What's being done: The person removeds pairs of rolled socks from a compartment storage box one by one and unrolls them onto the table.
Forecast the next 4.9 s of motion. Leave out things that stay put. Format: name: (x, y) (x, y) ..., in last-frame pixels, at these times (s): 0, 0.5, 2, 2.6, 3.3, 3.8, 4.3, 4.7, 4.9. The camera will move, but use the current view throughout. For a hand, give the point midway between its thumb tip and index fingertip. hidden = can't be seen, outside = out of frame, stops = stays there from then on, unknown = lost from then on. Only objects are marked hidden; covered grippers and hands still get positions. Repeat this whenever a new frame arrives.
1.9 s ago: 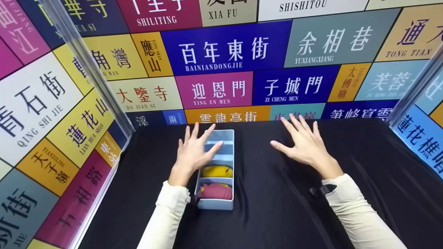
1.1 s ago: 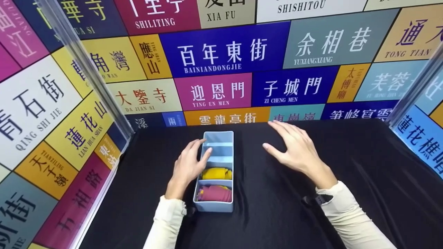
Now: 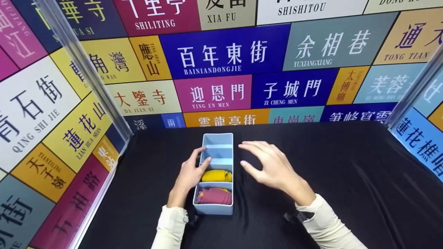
right hand: (245, 151) (234, 162) (218, 190) (217, 193) (218, 194) (219, 195) (221, 195) (219, 189) (220, 187)

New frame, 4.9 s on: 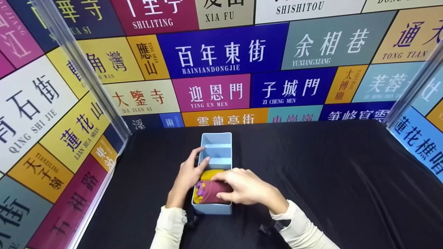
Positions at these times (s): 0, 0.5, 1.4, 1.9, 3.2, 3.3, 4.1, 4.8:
pink pair of socks with purple cuffs and yellow toes: (212, 192) (217, 181) (244, 170) (257, 177) (263, 172) stops
left hand: (211, 150) (211, 150) (211, 149) (211, 149) (253, 169) (257, 173) (273, 186) (273, 187)
right hand: (219, 186) (224, 178) (247, 166) (262, 170) (268, 168) (268, 168) (268, 167) (268, 164)

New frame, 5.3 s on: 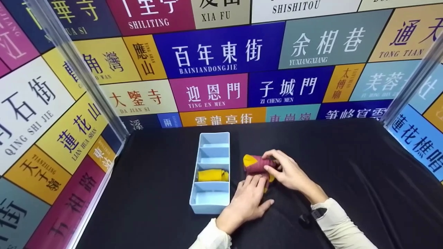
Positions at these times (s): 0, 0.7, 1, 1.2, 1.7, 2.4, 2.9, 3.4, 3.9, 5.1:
right hand: (268, 160) (267, 158) (266, 160) (265, 158) (265, 153) (268, 147) (267, 146) (266, 148) (271, 143) (272, 145)

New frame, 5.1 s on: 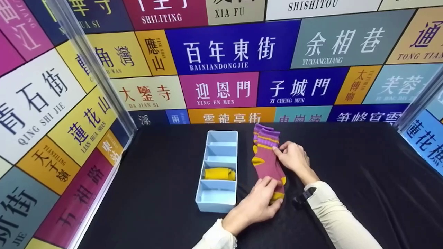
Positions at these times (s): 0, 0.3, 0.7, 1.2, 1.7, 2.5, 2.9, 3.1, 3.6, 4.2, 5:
pink pair of socks with purple cuffs and yellow toes: (267, 160) (269, 161) (270, 163) (271, 159) (271, 159) (273, 162) (277, 163) stops
left hand: (285, 189) (280, 186) (273, 185) (281, 182) (286, 185) (282, 187) (281, 188) (281, 189) (282, 191) (284, 194) (252, 164)
right hand: (280, 146) (279, 149) (279, 149) (281, 146) (282, 147) (290, 147) (297, 145) (297, 140) (296, 140) (293, 142) (287, 138)

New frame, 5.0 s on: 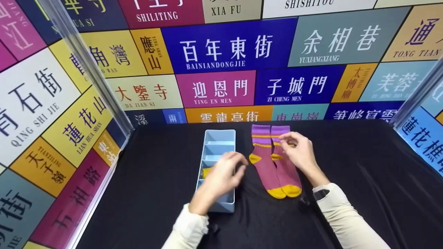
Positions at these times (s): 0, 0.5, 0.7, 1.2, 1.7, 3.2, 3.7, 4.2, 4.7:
rolled yellow pair of socks: (206, 173) (206, 173) (206, 173) (206, 173) (214, 173) (214, 174) (214, 174) (215, 173) (218, 171)
left hand: (250, 162) (219, 152) (215, 151) stops
right hand: (285, 137) (258, 144) (248, 149) (232, 164) (223, 169) (227, 173) (226, 173) (226, 171) (225, 164)

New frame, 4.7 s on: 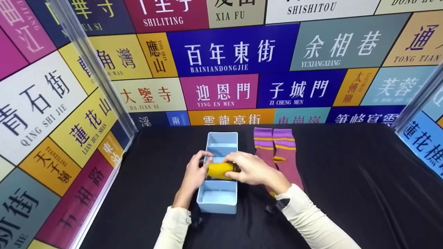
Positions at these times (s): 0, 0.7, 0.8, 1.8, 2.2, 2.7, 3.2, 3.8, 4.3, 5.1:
rolled yellow pair of socks: (222, 170) (233, 159) (236, 159) (269, 165) (282, 168) (291, 169) (305, 170) (313, 172) stops
left hand: (217, 154) (218, 153) (218, 154) (217, 154) (218, 154) (217, 154) (215, 152) (215, 151) (213, 149) (234, 155)
right hand: (228, 166) (239, 156) (242, 156) (277, 164) (288, 166) (298, 166) (311, 167) (320, 165) (323, 168) (319, 169)

